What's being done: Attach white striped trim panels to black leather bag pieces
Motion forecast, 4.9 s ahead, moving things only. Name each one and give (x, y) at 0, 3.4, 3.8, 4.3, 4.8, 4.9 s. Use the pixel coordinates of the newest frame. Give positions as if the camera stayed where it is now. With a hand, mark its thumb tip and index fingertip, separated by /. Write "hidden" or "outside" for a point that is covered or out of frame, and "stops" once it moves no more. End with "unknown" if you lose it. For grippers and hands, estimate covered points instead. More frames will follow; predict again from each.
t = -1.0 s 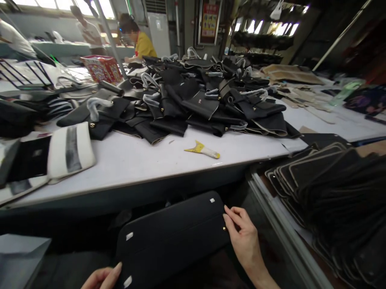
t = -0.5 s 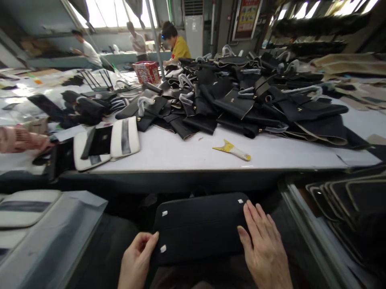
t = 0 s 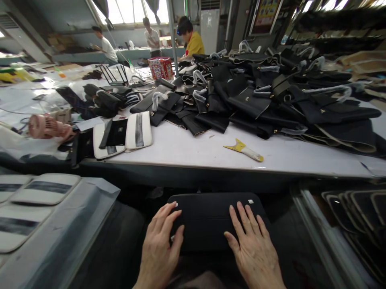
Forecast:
black leather bag with studded base panel: (212, 222) (202, 190) (156, 202) outside outside outside
left hand: (180, 227)/(182, 214) (169, 195)/(176, 194) (130, 222)/(144, 217) outside outside outside

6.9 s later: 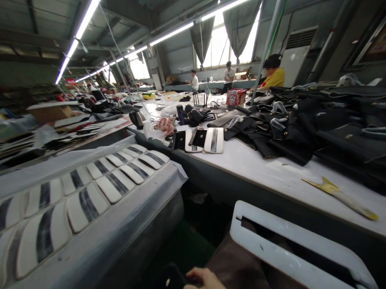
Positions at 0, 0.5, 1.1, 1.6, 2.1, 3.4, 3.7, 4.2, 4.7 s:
black leather bag with studded base panel: (170, 279) (173, 252) (190, 229) (206, 240) (211, 248) (201, 255) (198, 255) (192, 245) (191, 243)
right hand: outside/(186, 279) (188, 236)/(190, 246) (209, 212)/(208, 225) (225, 221)/(225, 230) (231, 231)/(230, 223) unknown

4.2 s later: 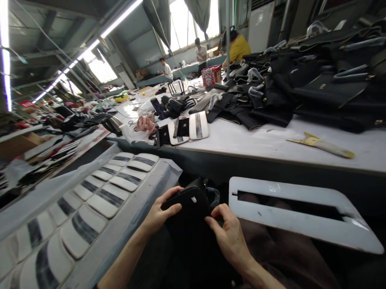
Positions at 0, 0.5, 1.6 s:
left hand: (181, 204)/(183, 190) (183, 199)/(178, 191) (171, 213)/(173, 213)
right hand: (209, 217)/(213, 219) (205, 214)/(209, 216) (200, 198)/(209, 198)

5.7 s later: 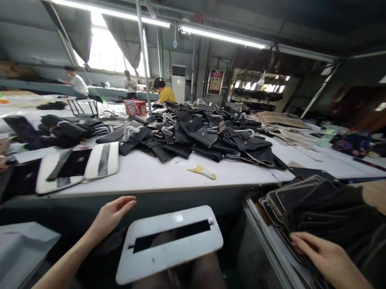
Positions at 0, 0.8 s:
left hand: (136, 202)/(136, 199) (152, 179)/(151, 170)

